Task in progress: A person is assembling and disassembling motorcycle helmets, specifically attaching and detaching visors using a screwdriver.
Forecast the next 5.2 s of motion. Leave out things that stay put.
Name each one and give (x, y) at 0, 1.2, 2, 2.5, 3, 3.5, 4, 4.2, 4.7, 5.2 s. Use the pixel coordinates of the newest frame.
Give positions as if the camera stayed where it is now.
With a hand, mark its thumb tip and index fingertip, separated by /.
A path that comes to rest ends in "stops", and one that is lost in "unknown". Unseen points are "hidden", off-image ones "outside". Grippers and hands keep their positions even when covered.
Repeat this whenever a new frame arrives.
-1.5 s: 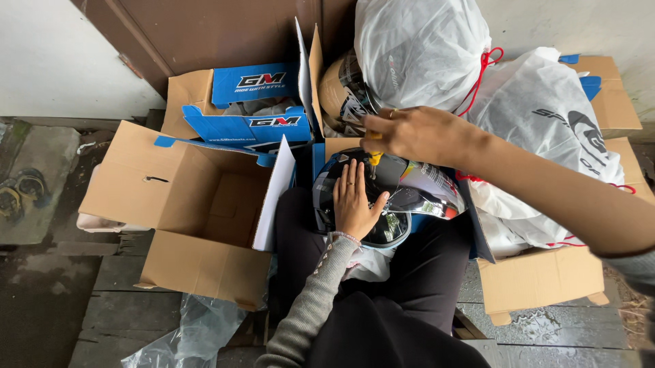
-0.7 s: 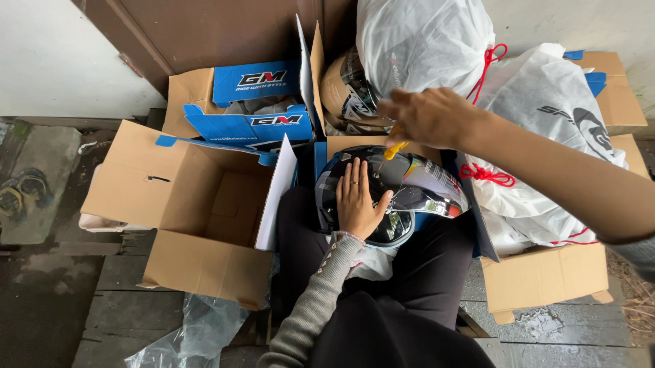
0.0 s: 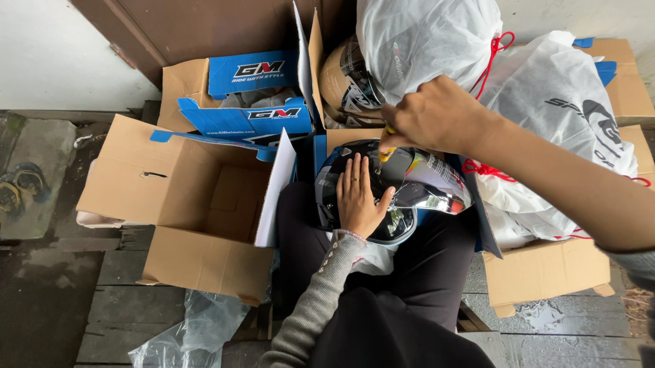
black motorcycle helmet: hidden (366, 191) (367, 192) (361, 186) (363, 182) (374, 172) (387, 164) (379, 169) (369, 182) (368, 180)
tinted helmet visor: hidden (432, 187) (421, 190) (413, 162) (406, 148) (405, 145) (391, 213) (396, 221) (388, 230) (385, 234)
yellow-handled screwdriver: (387, 148) (387, 141) (386, 137) (437, 205) (401, 248) (424, 218) (454, 190) (451, 192) (432, 197) (453, 174)
right hand: (385, 158)/(402, 125) (374, 157)/(392, 131) (372, 135)/(394, 111) (449, 171)/(452, 168) (387, 208)/(391, 221) (413, 194)/(424, 185) (441, 185)/(446, 160) (437, 191)/(438, 172) (417, 201)/(414, 186) (434, 175)/(443, 169)

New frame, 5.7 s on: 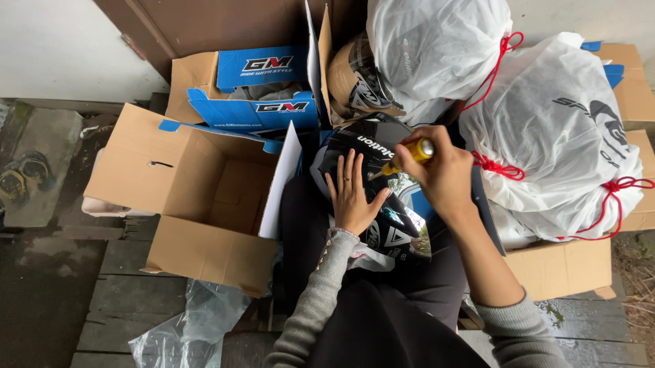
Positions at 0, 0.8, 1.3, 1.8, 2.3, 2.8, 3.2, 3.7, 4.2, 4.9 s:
yellow-handled screwdriver: (403, 160) (382, 170) hidden hidden hidden hidden (368, 165) hidden hidden hidden
right hand: (397, 152)/(415, 143) (374, 177)/(395, 166) (373, 175)/(383, 162) (386, 184)/(380, 169) (391, 167)/(395, 159) (366, 177)/(388, 136) (379, 187)/(368, 177) (385, 168)/(389, 162) (384, 170)/(391, 160) (380, 172)/(388, 160)

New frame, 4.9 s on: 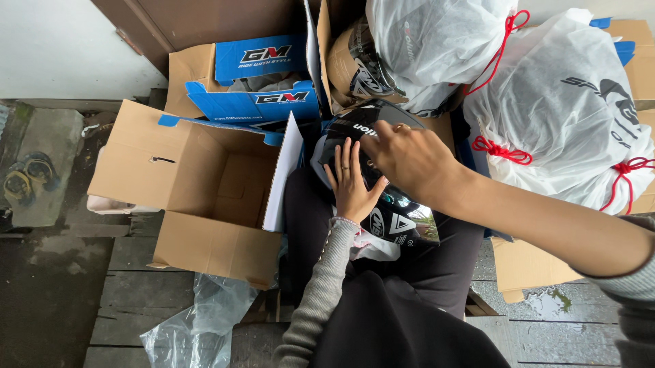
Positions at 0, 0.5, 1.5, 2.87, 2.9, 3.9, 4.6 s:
right hand: (380, 162)/(389, 150) (374, 162)/(389, 153) (387, 174)/(383, 153) (379, 155)/(391, 137) (384, 150)/(395, 140) (386, 178)/(374, 158) (359, 167)/(370, 141)

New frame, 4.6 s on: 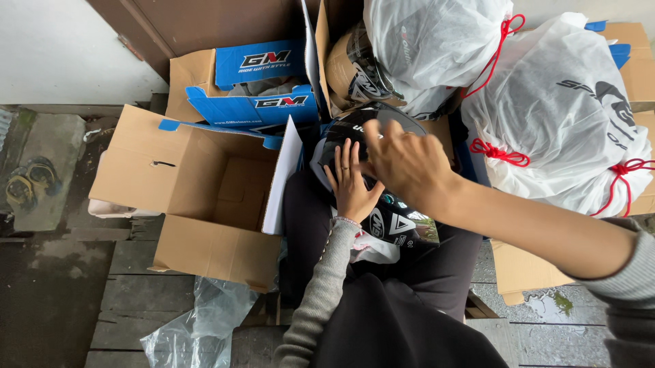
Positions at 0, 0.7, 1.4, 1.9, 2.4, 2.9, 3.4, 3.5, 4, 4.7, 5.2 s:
yellow-handled screwdriver: (374, 158) (376, 154) hidden hidden (379, 153) (382, 146) (378, 152) (379, 155) (378, 160) (388, 154) (382, 161)
left hand: (382, 187)/(358, 150) (388, 183)/(357, 149) (386, 186)/(359, 150) (385, 186)/(359, 148) (392, 181)/(360, 148) (393, 183)/(361, 148) (392, 184)/(362, 148) (392, 184)/(363, 149) (395, 181)/(375, 153) (382, 174)/(381, 164) (391, 198)/(375, 163)
right hand: (357, 170)/(368, 144) (380, 144)/(401, 129) (374, 157)/(382, 142) (389, 160)/(389, 151) (390, 152)/(399, 133) (377, 153)/(387, 123) (376, 152)/(380, 136) (394, 157)/(380, 149) (385, 169)/(387, 152) (385, 172)/(391, 140) (377, 178)/(377, 165)

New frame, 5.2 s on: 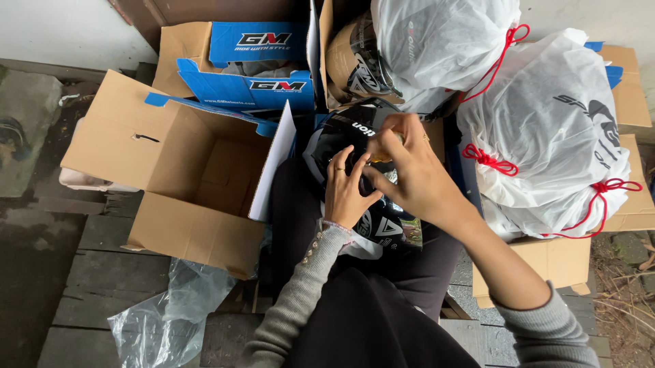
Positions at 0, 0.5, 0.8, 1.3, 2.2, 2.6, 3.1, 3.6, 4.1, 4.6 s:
yellow-handled screwdriver: (381, 156) (394, 156) (414, 164) (435, 250) (437, 250) (436, 251) (433, 247) (437, 247) (450, 263) (446, 261)
left hand: (382, 195)/(370, 159) (388, 195)/(362, 151) (391, 195)/(367, 160) (391, 195)/(367, 161) (370, 177)/(371, 168) (371, 173)/(374, 162) (371, 194)/(374, 160) (350, 180)/(350, 148) (351, 173)/(357, 150) (354, 176)/(368, 155)
right hand: (374, 174)/(375, 161) (391, 172)/(387, 152) (422, 150)/(439, 138) (395, 210)/(407, 195) (396, 213)/(394, 210) (398, 211)/(396, 207) (399, 205)/(397, 199) (402, 207)/(402, 198) (415, 225)/(415, 221) (414, 221)/(413, 217)

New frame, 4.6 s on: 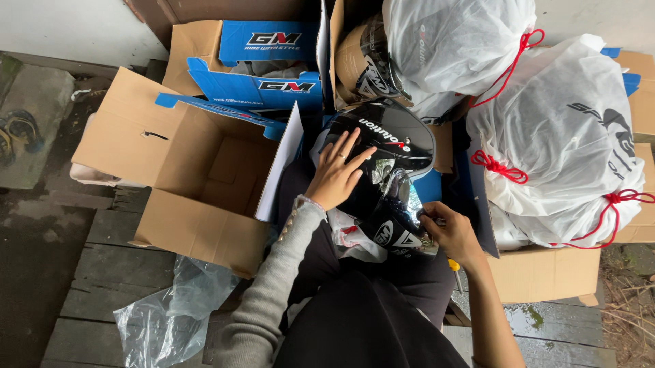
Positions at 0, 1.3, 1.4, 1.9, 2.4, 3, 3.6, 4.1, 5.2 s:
black motorcycle helmet: (378, 158) (381, 158) (377, 158) (376, 160) (383, 167) (385, 166) (392, 168) (396, 173) (397, 175)
tinted helmet visor: (399, 219) (432, 201) (444, 190) (502, 200) (468, 119) (427, 23) (388, 78) (381, 85) (381, 85)
yellow-handled screwdriver: (454, 267) (502, 239) (519, 231) (591, 242) (520, 165) (444, 84) (438, 126) hidden hidden
left hand: (364, 178)/(378, 158) (387, 154)/(375, 119) (378, 152)/(368, 118) (369, 161)/(362, 128) (378, 170)/(369, 134) (378, 180)/(373, 141) (392, 180)/(386, 142) (405, 193)/(395, 147) (401, 208)/(394, 150)
right hand: (423, 226)/(422, 222) (465, 198)/(463, 195) (479, 194)/(477, 185) (551, 201)/(544, 198) unknown

